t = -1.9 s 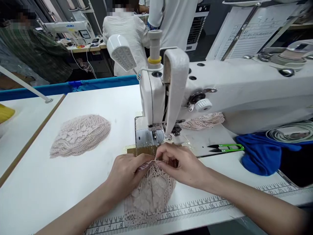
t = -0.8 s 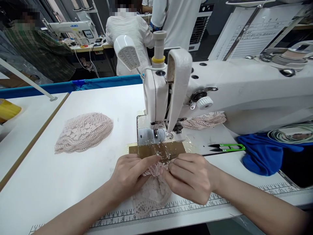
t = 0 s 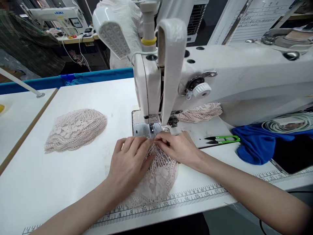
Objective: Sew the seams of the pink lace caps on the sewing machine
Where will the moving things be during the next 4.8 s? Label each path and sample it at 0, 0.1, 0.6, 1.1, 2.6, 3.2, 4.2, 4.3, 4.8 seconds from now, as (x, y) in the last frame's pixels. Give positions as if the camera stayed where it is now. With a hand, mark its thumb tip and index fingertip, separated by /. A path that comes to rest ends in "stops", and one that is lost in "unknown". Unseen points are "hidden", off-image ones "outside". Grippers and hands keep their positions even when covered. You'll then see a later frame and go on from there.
pink lace cap: (154, 178) (155, 177) (155, 167) (156, 164) (153, 153) (157, 140) (157, 145) (155, 144) (154, 140)
left hand: (151, 151)/(152, 141) (149, 153)/(156, 146) (154, 151)/(158, 139) (158, 150)/(157, 136) (149, 177)/(150, 170) (156, 147)/(154, 144) (150, 158)/(160, 149) (149, 156)/(159, 147) (146, 145)/(156, 137)
right hand: (158, 140)/(156, 143) (158, 138)/(157, 141) (160, 142)/(159, 139) (162, 138)/(158, 135) (172, 158)/(173, 161) (170, 137)/(162, 137) (168, 147)/(162, 152) (168, 146)/(162, 151) (167, 137)/(159, 141)

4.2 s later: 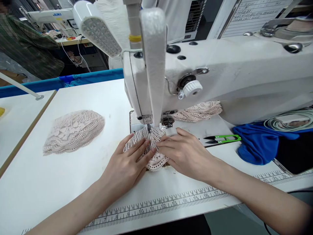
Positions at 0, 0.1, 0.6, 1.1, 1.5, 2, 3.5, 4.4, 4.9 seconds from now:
pink lace cap: (154, 146) (152, 145) (151, 141) (149, 136) (149, 138) (145, 137) (140, 131) (138, 125) (136, 122)
left hand: (147, 159)/(157, 150) (146, 157)/(156, 148) (143, 146)/(153, 137) (146, 142)/(152, 139) (148, 148)/(147, 153) (147, 157)/(154, 148) (148, 152)/(154, 142) (148, 146)/(152, 134) (143, 143)/(144, 130)
right hand: (165, 148)/(159, 153) (165, 147)/(159, 152) (164, 138)/(157, 142) (156, 138)/(153, 139) (157, 142)/(155, 145) (161, 144)/(157, 149) (156, 142)/(152, 139) (155, 138)/(155, 136) (156, 138)/(155, 136)

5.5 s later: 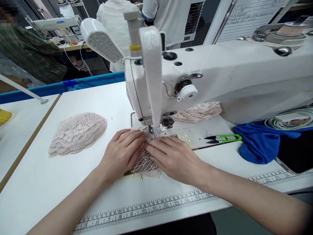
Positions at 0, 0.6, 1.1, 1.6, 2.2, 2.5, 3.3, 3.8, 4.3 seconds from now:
pink lace cap: (148, 159) (156, 158) (156, 156) (156, 156) (155, 147) (154, 144) (154, 145) (153, 144) (152, 139)
left hand: (140, 146)/(148, 139) (145, 151)/(156, 142) (145, 151)/(156, 143) (145, 149)/(155, 140) (149, 162)/(154, 155) (147, 151)/(152, 146) (144, 150)/(153, 142) stops
right hand: (154, 152)/(151, 148) (170, 140)/(160, 139) (159, 139)/(158, 134) (159, 140)/(157, 134) (154, 168)/(157, 150) (162, 149)/(156, 146) (165, 145)/(157, 148) (164, 144)/(156, 145) (162, 145)/(155, 144)

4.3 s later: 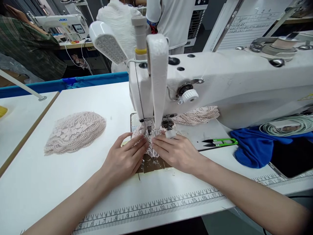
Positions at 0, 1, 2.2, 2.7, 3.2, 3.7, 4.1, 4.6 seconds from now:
pink lace cap: (151, 140) (144, 128) (139, 122) (131, 141) (139, 166) (135, 162) (139, 158) (137, 160)
left hand: (142, 152)/(152, 146) (146, 149)/(150, 140) (146, 145)/(147, 131) (159, 182)/(158, 182) (138, 148)/(133, 155) (142, 149)/(142, 149) (145, 152)/(146, 146) (138, 156)/(141, 152)
right hand: (160, 146)/(153, 145) (160, 143)/(153, 141) (157, 137)/(157, 133) (164, 137)/(159, 139) (150, 154)/(152, 147) (149, 154)/(151, 158) (153, 157)/(152, 145) (152, 152)/(154, 147)

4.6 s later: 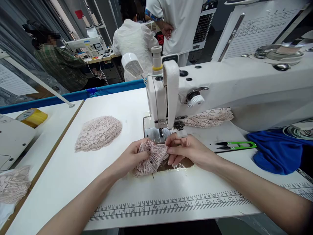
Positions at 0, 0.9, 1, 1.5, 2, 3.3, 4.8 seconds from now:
pink lace cap: (151, 158) (155, 161) (154, 161) (155, 162) (156, 167) (156, 168) (153, 158)
left hand: (152, 155)/(155, 151) (152, 154)/(148, 167) (152, 155)/(148, 167) (153, 155)/(148, 168) (155, 161)/(155, 166) (158, 154)/(161, 142) (162, 149)/(166, 140)
right hand: (165, 150)/(166, 147) (167, 153)/(163, 155) (168, 153)/(163, 155) (167, 155)/(162, 155) (170, 159)/(164, 162) (168, 145)/(167, 150) (174, 144)/(167, 140)

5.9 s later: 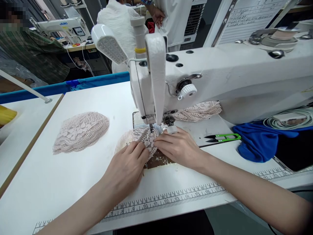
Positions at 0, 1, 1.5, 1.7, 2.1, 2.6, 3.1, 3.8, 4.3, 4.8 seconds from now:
pink lace cap: (139, 142) (147, 135) (141, 137) (141, 137) (141, 132) (137, 131) (136, 130) (134, 125) (134, 122) (134, 122)
left hand: (138, 159)/(146, 160) (150, 145)/(145, 150) (151, 151)/(156, 146) (150, 151)/(156, 145) (148, 145)/(156, 140) (150, 146)/(155, 138) (150, 150)/(158, 142) (148, 145)/(155, 136) (148, 143)/(154, 135) (148, 144)/(153, 133)
right hand: (161, 141)/(157, 145) (159, 140)/(157, 141) (164, 143)/(160, 148) (164, 143)/(161, 148) (164, 138)/(161, 143) (162, 137)/(159, 139) (159, 141)/(156, 139) (158, 139)/(156, 136) stops

